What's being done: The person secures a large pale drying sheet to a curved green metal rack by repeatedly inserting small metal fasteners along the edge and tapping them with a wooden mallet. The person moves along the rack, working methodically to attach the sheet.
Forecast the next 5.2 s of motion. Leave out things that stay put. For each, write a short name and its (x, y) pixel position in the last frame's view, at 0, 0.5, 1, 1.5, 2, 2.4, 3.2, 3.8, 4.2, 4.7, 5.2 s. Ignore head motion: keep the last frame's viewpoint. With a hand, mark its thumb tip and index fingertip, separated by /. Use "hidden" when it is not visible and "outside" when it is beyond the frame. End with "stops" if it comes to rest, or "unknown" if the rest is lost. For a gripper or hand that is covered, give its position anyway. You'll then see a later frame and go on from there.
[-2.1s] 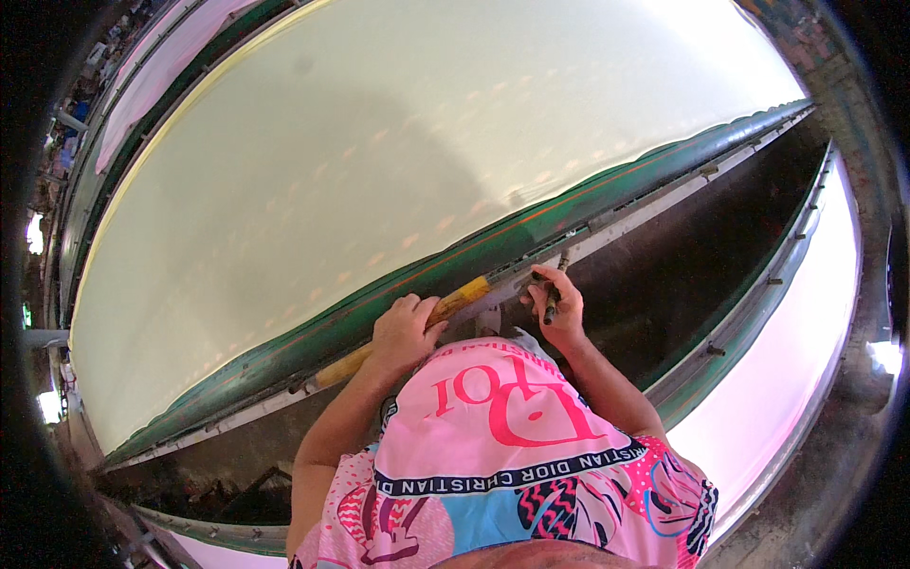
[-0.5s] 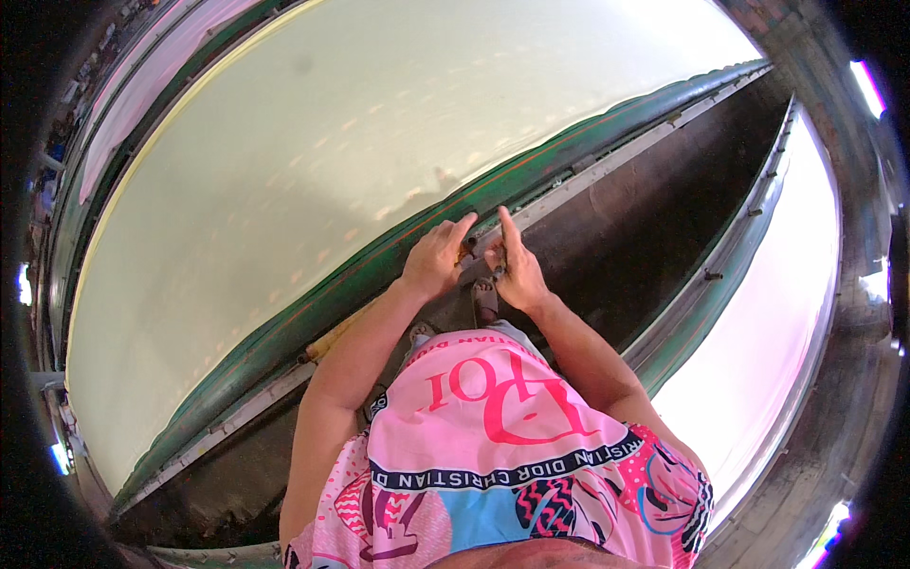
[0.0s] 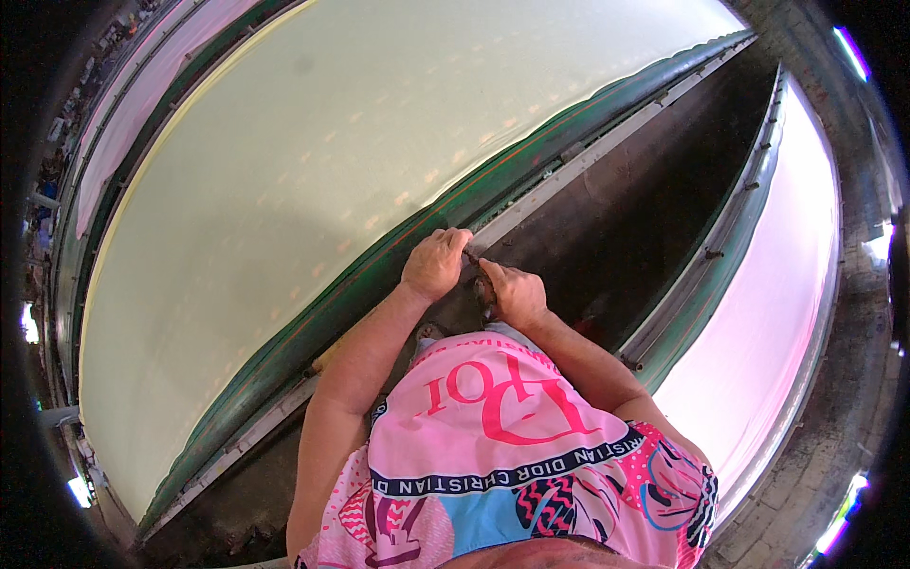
yellow wooden stick: (387, 312) (386, 316) (390, 312) (389, 314) (393, 313) (387, 309) (390, 313) (389, 314) (392, 316) (373, 312) (362, 271)
small dark metal wrench: (485, 270) (505, 275) (491, 272) (485, 277) (483, 286) (500, 273) (498, 273) (519, 262) (517, 256) (519, 217) (523, 224)
left hand: (457, 253)/(466, 236) (460, 256)/(467, 240) (458, 255)/(466, 237) (460, 256)/(467, 241) (460, 260)/(466, 251) (443, 272)/(435, 259) (440, 287)/(424, 280) (436, 292)/(423, 281) (437, 296)/(424, 283) (402, 295)/(392, 280) (378, 269)/(361, 253)
right hand: (490, 289)/(483, 260) (485, 272)/(479, 271) (495, 286)/(494, 267) (486, 283)/(487, 271) (486, 277)/(478, 284) (493, 271)/(490, 277) (478, 276)/(471, 269) (504, 256)/(500, 266) (492, 262)/(492, 273) (504, 228)/(505, 232) (511, 228)/(504, 227)

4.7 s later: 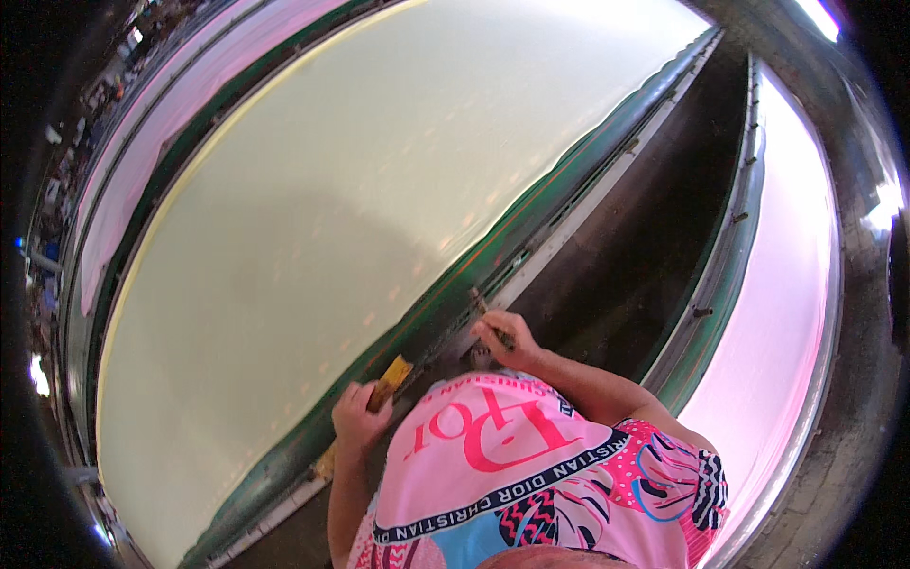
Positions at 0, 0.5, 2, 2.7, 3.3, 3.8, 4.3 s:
yellow wooden stick: (363, 418) (348, 379) (608, 163) (609, 170) (602, 172) (521, 265) (501, 289)
small dark metal wrench: (492, 317) (495, 326) (637, 188) (644, 181) (624, 181) (619, 205) (618, 215)
left hand: (388, 400)/(377, 388) (363, 377)/(345, 362) (622, 169)/(613, 158) (622, 165)/(617, 163) (619, 176)/(604, 171) (553, 250)/(539, 235) (531, 277)/(516, 259)
right hand: (477, 331)/(479, 334) (483, 332)/(477, 330) (629, 192)/(624, 185) (632, 182)/(635, 163) (603, 183)/(607, 170) (605, 207)/(604, 190) (602, 214)/(596, 199)

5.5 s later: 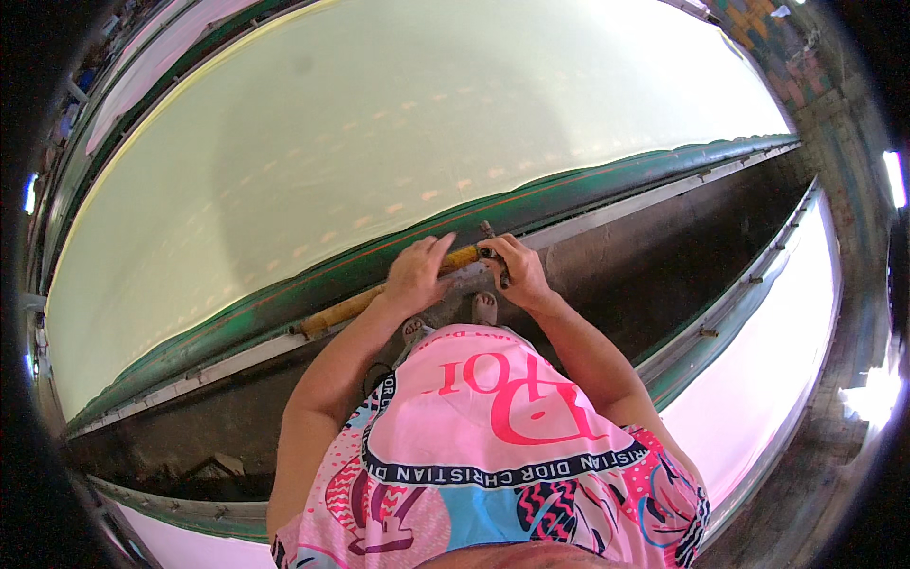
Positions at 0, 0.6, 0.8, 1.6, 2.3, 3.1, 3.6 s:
small dark metal wrench: (496, 255) (537, 290) (493, 283) (557, 273) (508, 274) (505, 277) (490, 284)
left hand: (447, 278)/(450, 235) (470, 266)/(480, 221) (470, 264)/(477, 218) (469, 271)/(479, 223) (462, 271)/(476, 222) (462, 271)/(487, 235) (469, 266)/(489, 243)
right hand: (489, 262)/(483, 244) (508, 289)/(511, 273) (487, 291)/(490, 286) (535, 268)/(529, 275) (497, 271)/(496, 287) (493, 283)/(493, 275) (491, 299)/(494, 274)

